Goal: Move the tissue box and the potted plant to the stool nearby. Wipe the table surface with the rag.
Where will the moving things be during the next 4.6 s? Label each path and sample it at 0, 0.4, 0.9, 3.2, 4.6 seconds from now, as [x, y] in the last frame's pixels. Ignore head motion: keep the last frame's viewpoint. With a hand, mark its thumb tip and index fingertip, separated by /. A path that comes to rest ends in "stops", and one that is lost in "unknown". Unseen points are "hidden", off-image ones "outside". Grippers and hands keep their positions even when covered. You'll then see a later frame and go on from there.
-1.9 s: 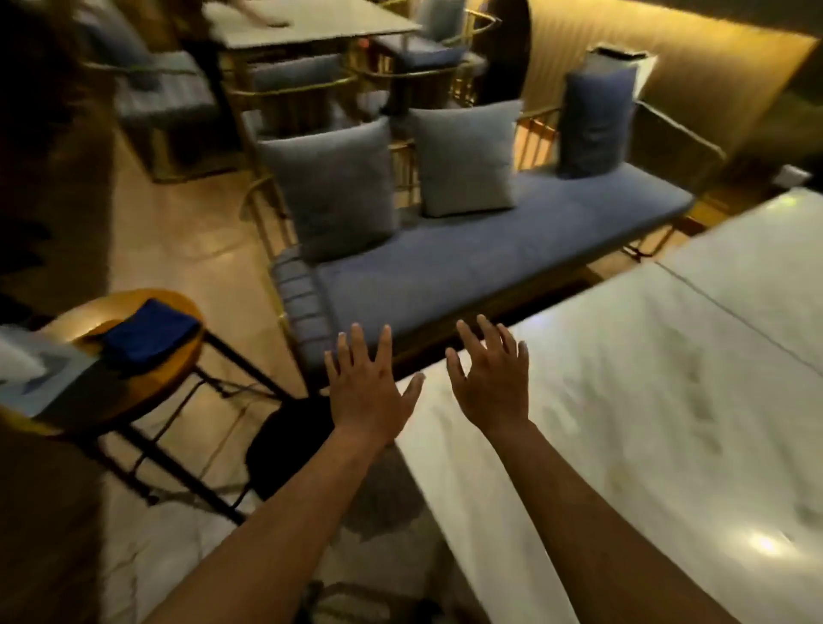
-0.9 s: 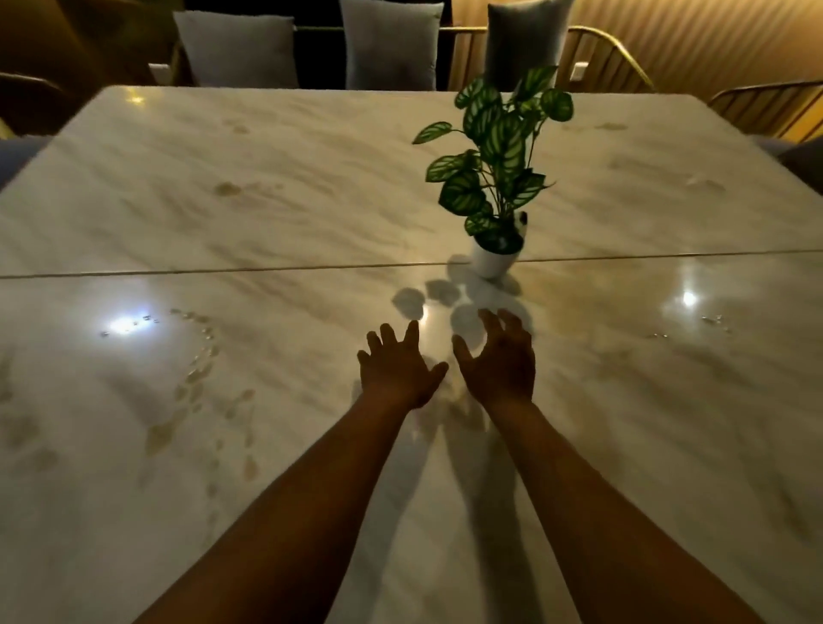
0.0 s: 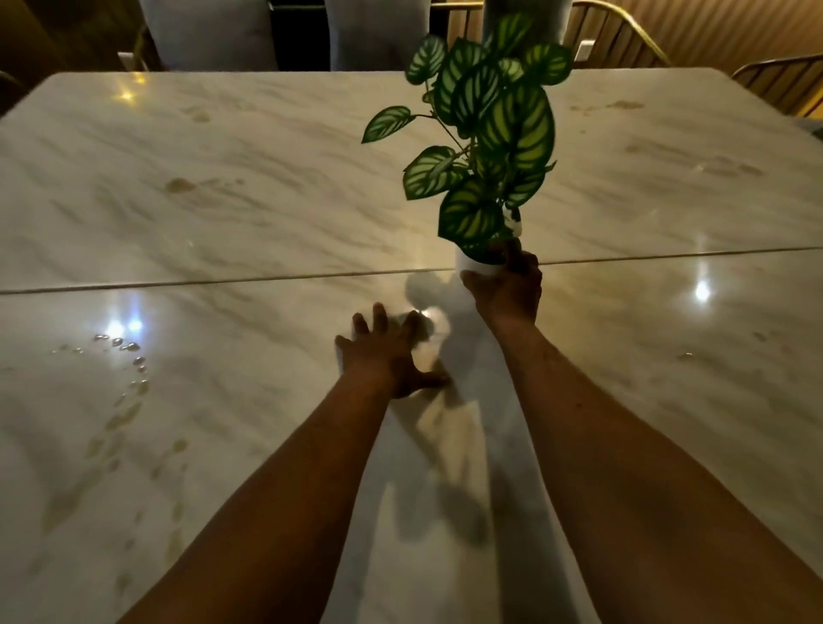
leafy plant in white pot: [486, 167] [381, 209] hidden hidden hidden
left hand: [448, 381]/[415, 308] [297, 436]/[252, 376] outside unknown
right hand: [468, 270]/[503, 245] [372, 352]/[413, 307] outside unknown

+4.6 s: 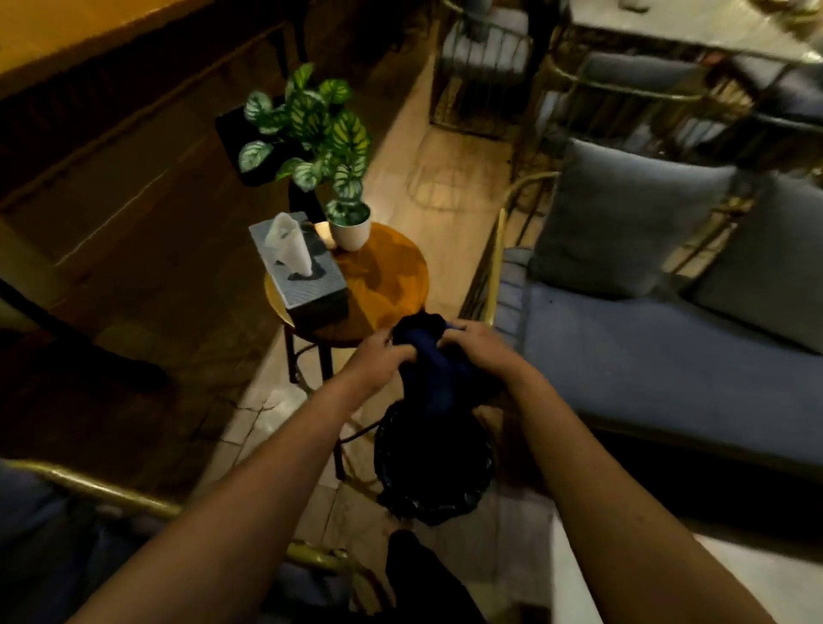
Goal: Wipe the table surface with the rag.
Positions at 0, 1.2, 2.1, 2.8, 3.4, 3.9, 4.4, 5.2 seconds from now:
dark blue rag: [437, 364] outside outside outside outside outside outside outside
left hand: [420, 353]/[415, 329] outside outside outside outside outside outside outside
right hand: [439, 342]/[437, 344] outside outside outside outside outside outside outside

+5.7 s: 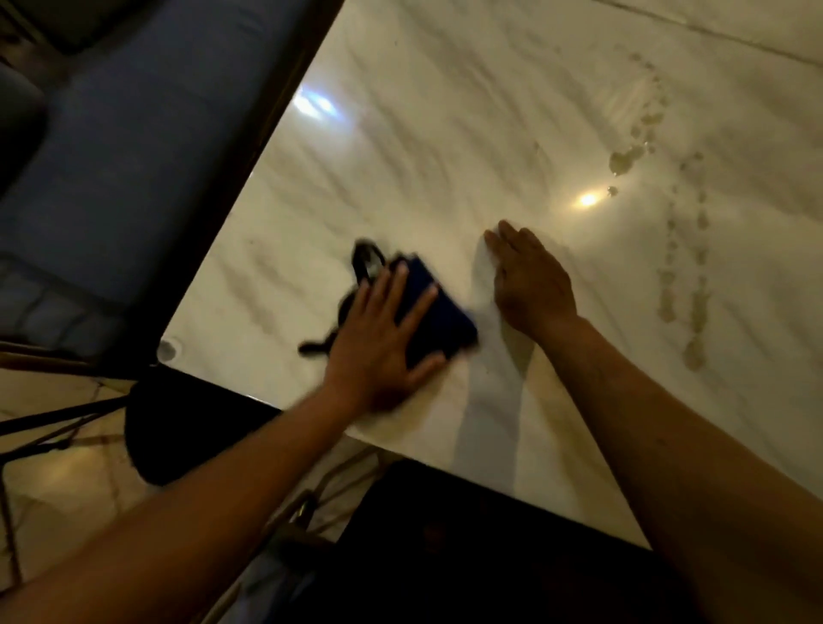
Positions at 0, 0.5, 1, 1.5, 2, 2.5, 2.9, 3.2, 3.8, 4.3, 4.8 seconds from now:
dark blue rag: [404, 325] [414, 265] [527, 365] [530, 390] [471, 199] [475, 139] [522, 172] [518, 63] [621, 75] [665, 123] [621, 124]
left hand: [439, 351]/[427, 287] [454, 272]/[422, 223] [564, 389]/[557, 322] [568, 422]/[559, 350] [516, 205]/[480, 161] [517, 142]/[488, 98] [558, 193]/[547, 137] [560, 62]/[530, 23] [650, 90]/[650, 45] [691, 146]/[699, 96] [660, 138]/[645, 90]
right hand: [506, 262]/[495, 228] [595, 300]/[585, 274] [618, 304]/[597, 276] [601, 259]/[587, 235] [579, 253]/[574, 232] [568, 178]/[565, 146] [605, 138]/[583, 132] [686, 89]/[681, 73] [726, 92]/[721, 72] [732, 112]/[737, 81] [737, 164]/[731, 137]

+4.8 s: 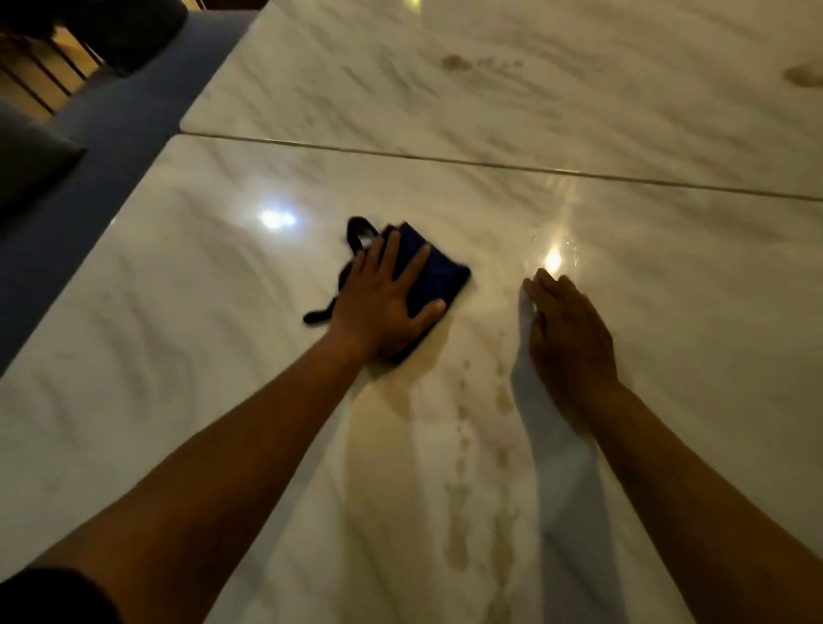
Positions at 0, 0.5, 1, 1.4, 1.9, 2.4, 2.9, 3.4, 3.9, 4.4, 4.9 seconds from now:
dark blue rag: [400, 289] [376, 323] [394, 587] outside outside outside outside [505, 541] [464, 322] [492, 339] [553, 312]
left hand: [442, 302]/[424, 247] [415, 333]/[394, 277] outside/[441, 534] outside/[433, 621] outside/[372, 575] outside/[466, 622] outside [562, 583]/[536, 478] [507, 333]/[477, 275] [538, 359]/[518, 295] [590, 346]/[588, 278]
right hand: [543, 316]/[534, 282] [548, 394]/[538, 354] [540, 534]/[539, 478] outside/[590, 576] outside/[601, 613] outside [637, 576]/[619, 516] [592, 440]/[599, 384] [598, 387]/[593, 355] [595, 327]/[602, 297] [672, 282]/[669, 249]

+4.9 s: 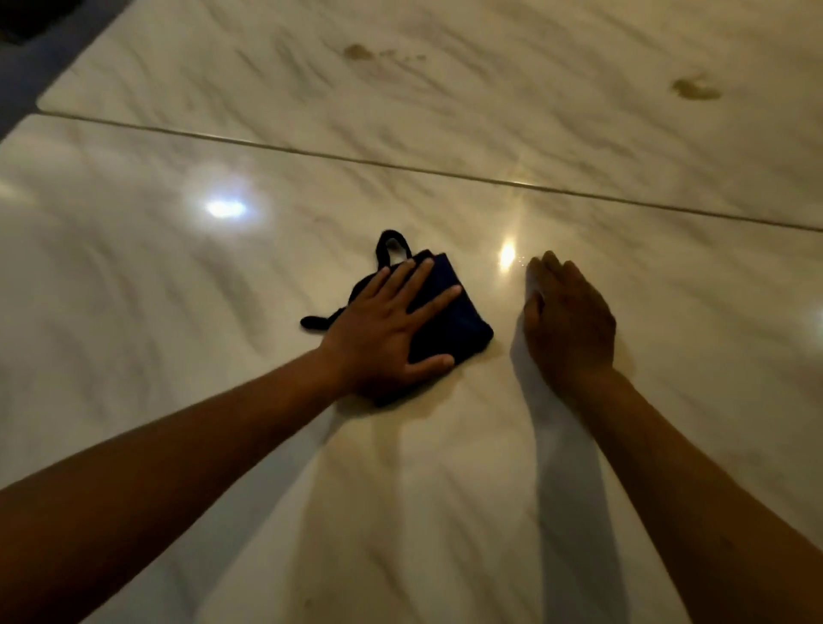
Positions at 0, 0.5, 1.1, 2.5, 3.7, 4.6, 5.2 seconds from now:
dark blue rag: [417, 324] [450, 283] [387, 404] outside outside [661, 593] [713, 466]
left hand: [450, 360]/[455, 288] [490, 303]/[474, 240] [436, 430]/[416, 350] outside outside/[420, 582] outside/[693, 521] [782, 500]/[728, 406]
right hand: [539, 292]/[541, 259] [544, 295]/[541, 257] [521, 469]/[514, 418] outside outside [809, 440]/[785, 403] outside/[794, 383]

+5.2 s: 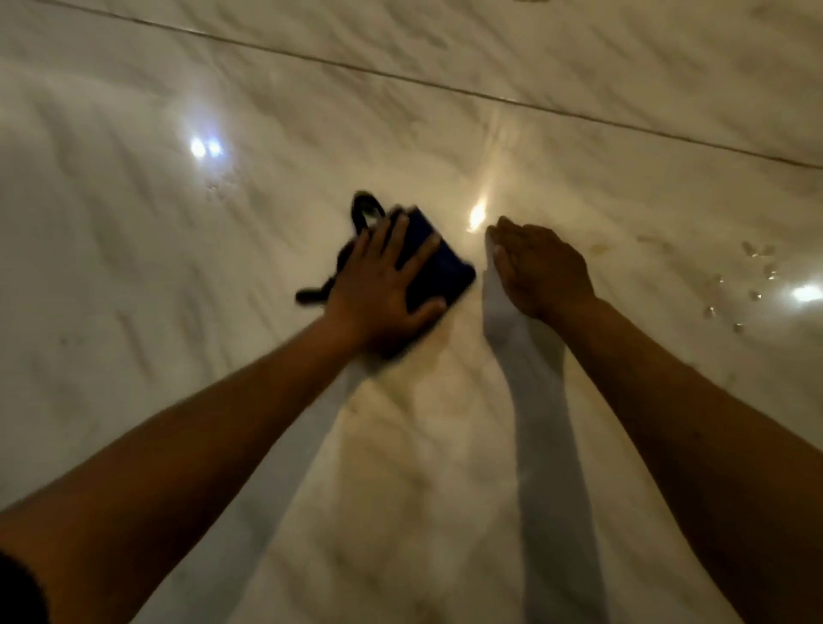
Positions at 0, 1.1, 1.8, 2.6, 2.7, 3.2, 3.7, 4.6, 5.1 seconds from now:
dark blue rag: [403, 278] [301, 398] [206, 536] [464, 588] outside [478, 390] [514, 289] [554, 150] [581, 168]
left hand: [441, 300]/[430, 238] [348, 410]/[314, 344] [260, 535]/[208, 462] [531, 602]/[475, 514] outside/[549, 580] [534, 395]/[486, 335] [562, 306]/[535, 244] [598, 157]/[571, 112] [624, 184]/[613, 133]
right hand: [500, 248]/[494, 226] [449, 477]/[439, 434] [472, 580]/[446, 528] [608, 601]/[580, 553] [627, 574]/[598, 528] [624, 407]/[609, 387] [629, 299]/[625, 285] [675, 187]/[671, 182] [680, 197]/[672, 176]

